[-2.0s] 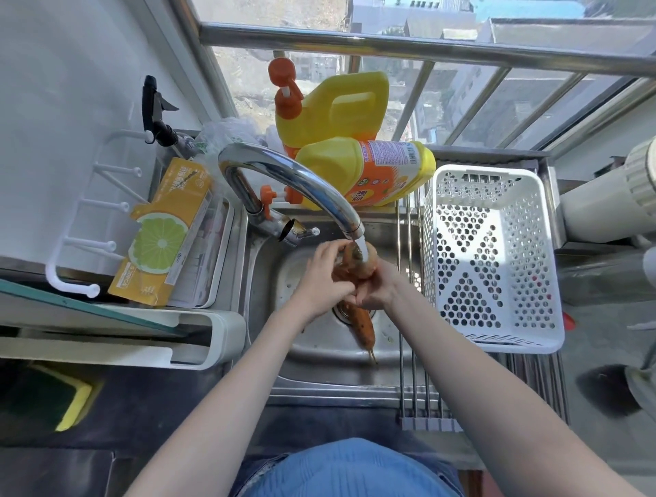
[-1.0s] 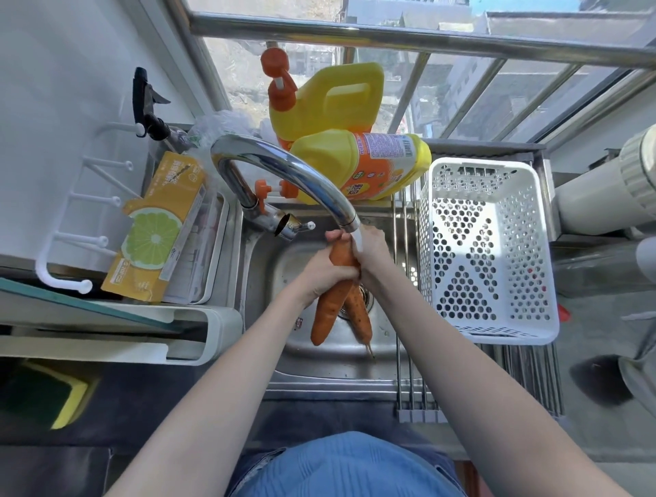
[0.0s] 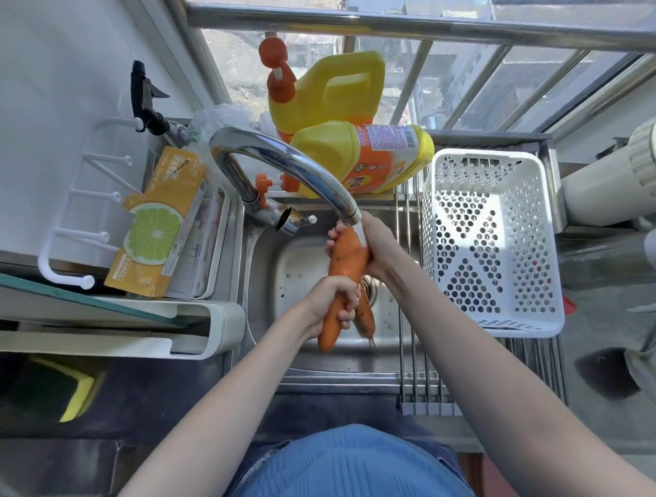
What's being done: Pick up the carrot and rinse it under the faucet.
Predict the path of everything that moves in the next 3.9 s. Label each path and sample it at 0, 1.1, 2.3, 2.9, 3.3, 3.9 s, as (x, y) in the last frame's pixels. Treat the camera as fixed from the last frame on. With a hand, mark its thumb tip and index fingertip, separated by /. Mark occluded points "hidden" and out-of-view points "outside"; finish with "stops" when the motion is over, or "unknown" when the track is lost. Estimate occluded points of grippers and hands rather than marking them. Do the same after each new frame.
large orange carrot: (341, 284) (329, 277) (341, 269) (347, 264) (351, 256) (346, 258)
left hand: (358, 302)/(357, 297) (352, 278)/(350, 287) (356, 242)/(363, 274) (350, 281)/(348, 278) (355, 277)/(349, 278) (368, 283)/(353, 290)
right hand: (347, 221)/(342, 231) (330, 205)/(327, 217) (367, 203)/(343, 217) (391, 206)/(374, 228) (367, 200)/(375, 215) (379, 197)/(333, 217)

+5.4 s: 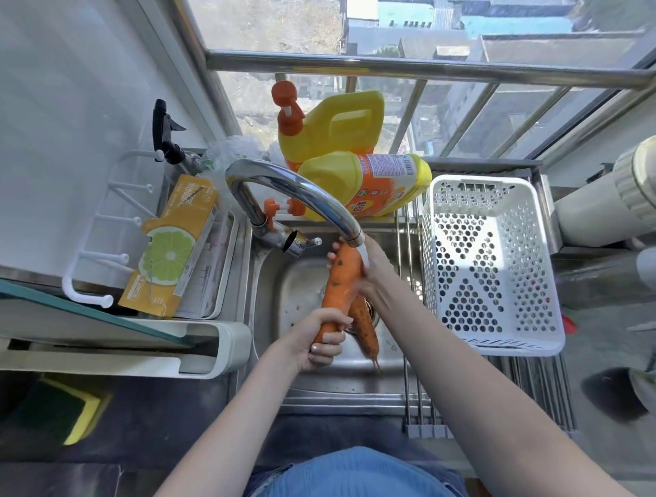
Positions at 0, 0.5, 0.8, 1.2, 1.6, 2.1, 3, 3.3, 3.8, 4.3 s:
large orange carrot: (338, 294) (330, 300) (338, 302) (333, 297) (341, 300) (347, 305) (344, 313) (342, 314) (345, 303) (349, 306)
left hand: (355, 328)/(339, 329) (319, 317)/(320, 310) (356, 292)/(349, 299) (338, 255)/(351, 294) (331, 259)/(359, 289) (329, 266)/(361, 290) (324, 279)/(360, 310) (324, 278)/(354, 310) (327, 267)/(361, 304) (329, 268)/(363, 304)
right hand: (348, 228)/(334, 238) (357, 242)/(348, 248) (353, 226)/(342, 245) (342, 241)/(336, 247) (335, 270)/(351, 244) (335, 276)/(355, 241) (333, 285)/(342, 263) (337, 277)/(347, 260) (345, 264)/(353, 247) (343, 275)/(355, 254)

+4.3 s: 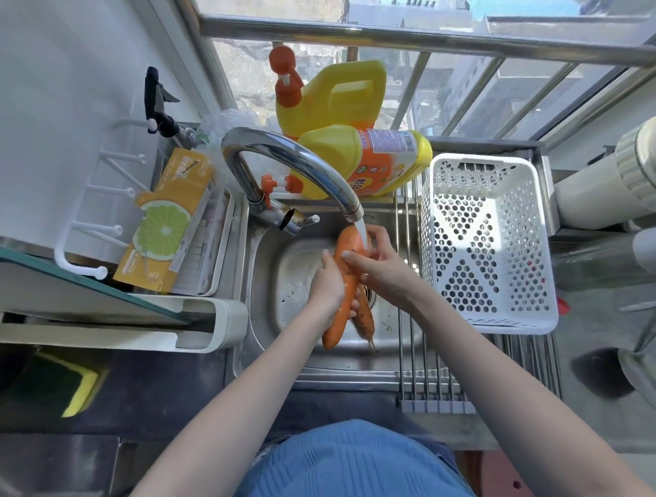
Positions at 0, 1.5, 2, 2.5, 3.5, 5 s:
left hand: (326, 246)/(360, 283) (332, 253)/(357, 279) (327, 252)/(354, 279) (354, 245)/(359, 271) (326, 241)/(358, 282) (345, 245)/(342, 266)
right hand: (341, 253)/(353, 233) (349, 241)/(361, 229) (358, 228)/(359, 230) (383, 219)/(354, 242) (355, 241)/(356, 242) (361, 225)/(349, 243)

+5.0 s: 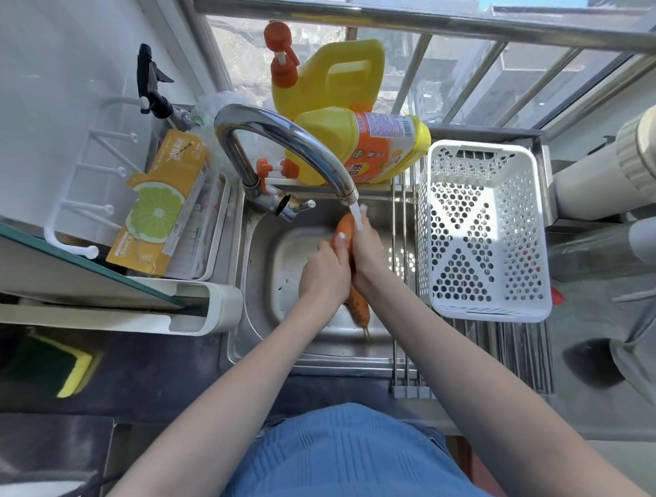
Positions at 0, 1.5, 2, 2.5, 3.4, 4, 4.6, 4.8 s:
large orange carrot: (346, 261) (346, 261) (351, 233) (350, 253) (356, 246) (349, 245) (341, 267) (342, 272)
left hand: (340, 231)/(337, 253) (330, 214)/(365, 230) (322, 229)/(352, 233) (331, 214)/(327, 215) (335, 204)/(337, 205) (290, 205)/(333, 212) (367, 251)/(351, 225) (368, 263)/(349, 223)
right hand: (357, 211)/(345, 229) (354, 219)/(355, 215) (345, 244)/(354, 227) (362, 234)/(354, 255) (358, 244)/(345, 234) (352, 218)/(360, 259) (352, 249)/(344, 245) (340, 234)/(325, 221)

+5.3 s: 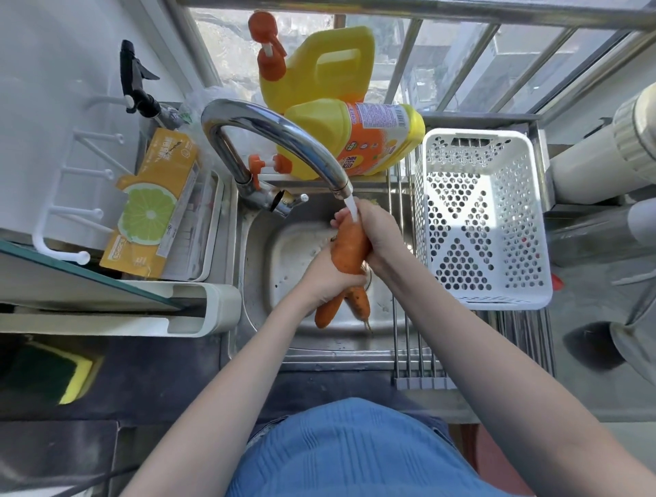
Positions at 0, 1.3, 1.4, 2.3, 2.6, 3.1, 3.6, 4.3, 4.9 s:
large orange carrot: (342, 266) (329, 271) (327, 268) (345, 259) (336, 261) (345, 258) (339, 255) stops
left hand: (367, 282)/(352, 257) (358, 283)/(353, 272) (346, 277)/(341, 267) (367, 269)/(372, 275) (353, 274)/(350, 273) (360, 266)/(359, 268) (357, 257)/(352, 260) (356, 259)/(347, 258) (351, 255)/(345, 257)
right hand: (346, 210)/(339, 212) (336, 188)/(327, 193) (344, 191)/(331, 196) (362, 175)/(356, 193) (350, 205)/(347, 204) (343, 244)/(362, 195) (349, 232)/(361, 186) (352, 208)/(358, 191) (339, 216)/(357, 192)

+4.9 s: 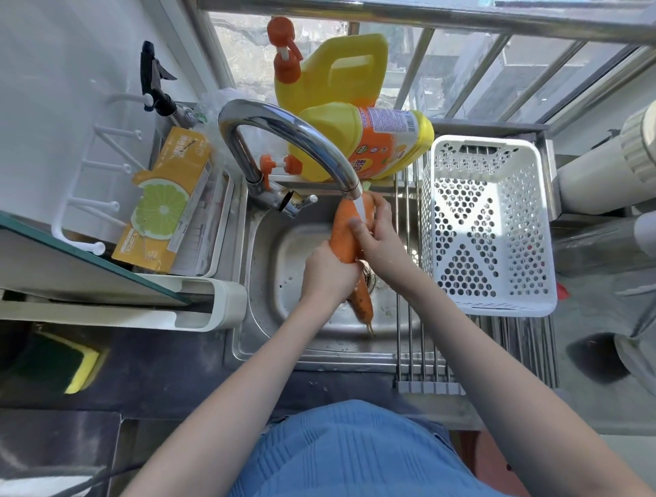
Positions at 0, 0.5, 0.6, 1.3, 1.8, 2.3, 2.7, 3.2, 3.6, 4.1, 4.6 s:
large orange carrot: (342, 253) (348, 252) (346, 249) (336, 249) (339, 249) (341, 249) (342, 250) (342, 252) (343, 251) (353, 246) (355, 236)
left hand: (357, 256)/(351, 258) (357, 260)/(357, 259) (355, 260)/(355, 260) (345, 265)/(340, 256) (345, 268)/(341, 259) (346, 265)/(344, 257) (346, 269)/(343, 258) (346, 273)/(344, 261) (344, 274)/(342, 260) (367, 265)/(354, 247) (325, 189)/(334, 190)
right hand: (348, 217)/(365, 195) (366, 195)/(371, 197) (365, 197)/(366, 203) (355, 229)/(336, 218) (361, 230)/(340, 218) (369, 230)/(343, 219) (365, 241)/(344, 225) (370, 237)/(353, 231) (373, 227)/(355, 226) (376, 225)/(367, 229) (382, 241)/(373, 258)

